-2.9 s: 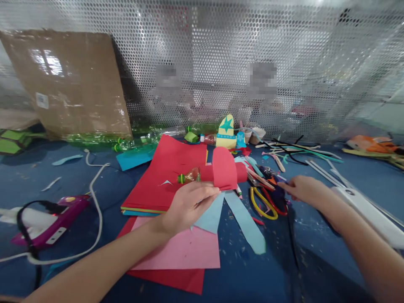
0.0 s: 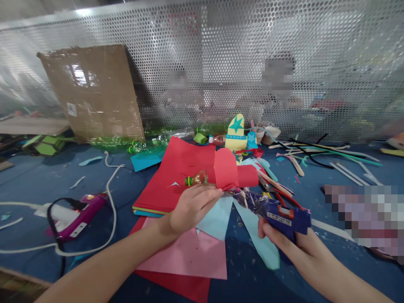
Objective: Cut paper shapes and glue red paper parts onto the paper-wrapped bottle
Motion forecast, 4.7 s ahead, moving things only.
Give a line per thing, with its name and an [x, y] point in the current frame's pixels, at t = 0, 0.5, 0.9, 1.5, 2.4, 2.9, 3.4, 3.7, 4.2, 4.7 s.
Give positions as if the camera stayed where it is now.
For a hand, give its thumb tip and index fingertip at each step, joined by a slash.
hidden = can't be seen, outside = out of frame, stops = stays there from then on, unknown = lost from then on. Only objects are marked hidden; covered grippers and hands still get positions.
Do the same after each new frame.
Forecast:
dark blue hot glue gun: [280, 217] [285, 213] [280, 219] [294, 204] [311, 185] [306, 190] [296, 204] [299, 200] stops
rounded red paper wing: [226, 168] [225, 167] [230, 171] [232, 172] [224, 165] [230, 173] [236, 178] [244, 185] [249, 190] [246, 191]
left hand: [220, 195]/[224, 195] [218, 194]/[225, 192] [219, 197]/[227, 195] [220, 196]/[225, 194] [218, 189]/[218, 190] [220, 197]/[223, 199] [225, 201]/[228, 203] [232, 210]/[234, 210] [237, 216]/[237, 218] [237, 215]/[238, 220]

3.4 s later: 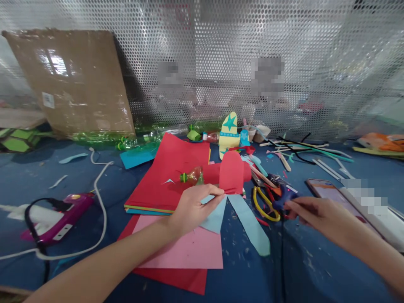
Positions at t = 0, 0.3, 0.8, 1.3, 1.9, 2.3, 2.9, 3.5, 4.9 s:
bottle wrapped in red paper: [215, 174] [215, 174] [215, 174] [215, 174] [215, 174] [215, 174] [215, 174] [215, 174] [214, 164]
rounded red paper wing: [232, 173] [239, 179] [244, 183] [241, 184] [243, 187] [244, 186] [245, 186] [239, 187] [215, 183]
left hand: [221, 195]/[224, 197] [228, 203]/[230, 203] [233, 208]/[234, 210] [233, 208]/[234, 212] [234, 206]/[229, 209] [234, 206]/[228, 201] [236, 210]/[240, 210] [227, 198]/[228, 179] [208, 174]/[205, 156]
right hand: [283, 203]/[285, 219] [251, 207]/[245, 199] [249, 207]/[246, 208] [249, 206]/[245, 210] [247, 208]/[244, 212] [242, 214]/[237, 209] [245, 207]/[243, 209] [253, 194]/[250, 196] [215, 171]/[213, 174]

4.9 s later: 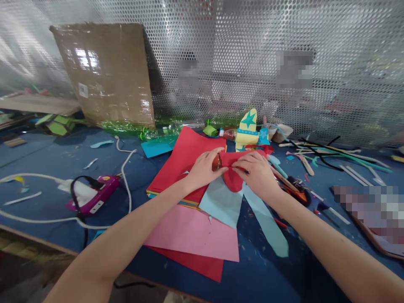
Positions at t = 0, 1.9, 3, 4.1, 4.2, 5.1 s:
dark blue hot glue gun: [304, 195] [327, 195] [252, 174] [251, 172] [249, 172] [262, 171]
left hand: [226, 168]/[224, 151] [226, 166]/[228, 161] stops
right hand: [234, 166]/[231, 168] [327, 204]/[327, 201] [245, 180]/[247, 191] [245, 180]/[249, 187] [242, 179]/[246, 186] [257, 178]/[260, 185]

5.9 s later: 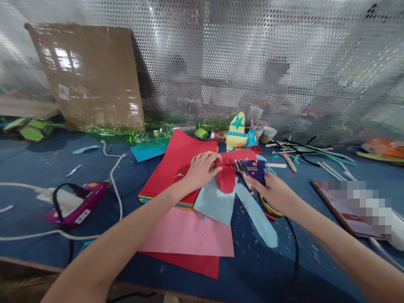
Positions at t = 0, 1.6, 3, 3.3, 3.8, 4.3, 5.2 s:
dark blue hot glue gun: [253, 169] [307, 208] stops
bottle wrapped in red paper: [229, 157] [230, 159] [227, 157] [226, 157] [229, 158] [217, 155] [213, 148]
rounded red paper wing: [226, 178] [227, 178] [228, 177] [228, 177] [226, 174] [224, 164] [228, 161]
left hand: [220, 168]/[219, 162] [219, 166]/[219, 163] [219, 166]/[221, 162] [220, 169]/[221, 162] [211, 168]/[217, 149] [206, 165]/[209, 148] [225, 177]/[222, 175]
right hand: [248, 178]/[254, 185] [285, 212]/[304, 231] [230, 164]/[228, 167] [231, 165]/[228, 167] [257, 165]/[254, 168] [286, 168]/[284, 170] [253, 175]/[252, 170]

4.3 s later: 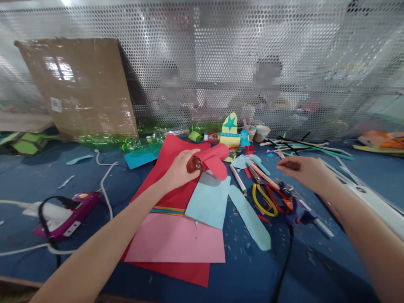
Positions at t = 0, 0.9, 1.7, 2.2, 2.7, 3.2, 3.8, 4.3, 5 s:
bottle wrapped in red paper: [208, 158] [202, 152] [202, 155] [202, 155] [202, 155] [201, 156] [199, 158] [200, 153] [218, 154]
rounded red paper wing: [216, 167] [218, 165] [218, 165] [218, 165] [218, 165] [217, 165] [214, 159] [196, 128] [238, 154]
rounded red paper wing: hidden hidden [250, 171] [236, 160] [226, 184] [243, 190] [247, 193] [246, 195] [227, 220]
left hand: [198, 169]/[200, 151] [215, 181]/[213, 179] [232, 217]/[228, 211] [231, 202]/[233, 191] [229, 195]/[236, 191] [196, 159]/[196, 149] [193, 160]/[198, 150] [187, 153]/[194, 145] [225, 183]/[219, 157]
right hand: [277, 168]/[276, 170] [247, 177]/[246, 171] [247, 176]/[244, 170] [247, 160]/[248, 166] [239, 196]/[235, 185] [254, 179]/[259, 179] [252, 175]/[249, 178] [249, 177]/[248, 181] [233, 200]/[232, 204]

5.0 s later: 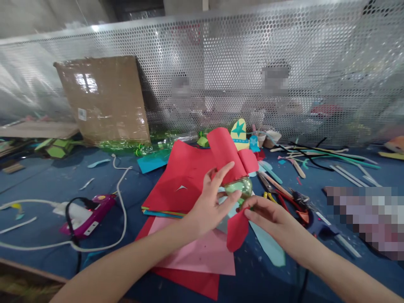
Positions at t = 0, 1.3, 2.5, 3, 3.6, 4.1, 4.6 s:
bottle wrapped in red paper: [227, 161] [219, 179] [218, 177] [215, 176] [219, 184] [216, 183] hidden
rounded red paper wing: [248, 161] [223, 171] [226, 164] [226, 172] [227, 209] [231, 207] hidden
rounded red paper wing: [237, 229] [228, 206] [234, 218] [238, 219] [265, 220] [265, 213] [254, 216]
left hand: [235, 190]/[229, 164] [218, 184]/[215, 168] [207, 191]/[210, 161] [207, 189]/[210, 161] [209, 192]/[212, 170] [209, 182]/[208, 172] unknown
right hand: [244, 209]/[242, 213] [237, 193]/[235, 194] [247, 205]/[246, 210] [252, 208]/[251, 213] [272, 203]/[274, 205] [270, 196]/[273, 198] [257, 198]/[260, 200]

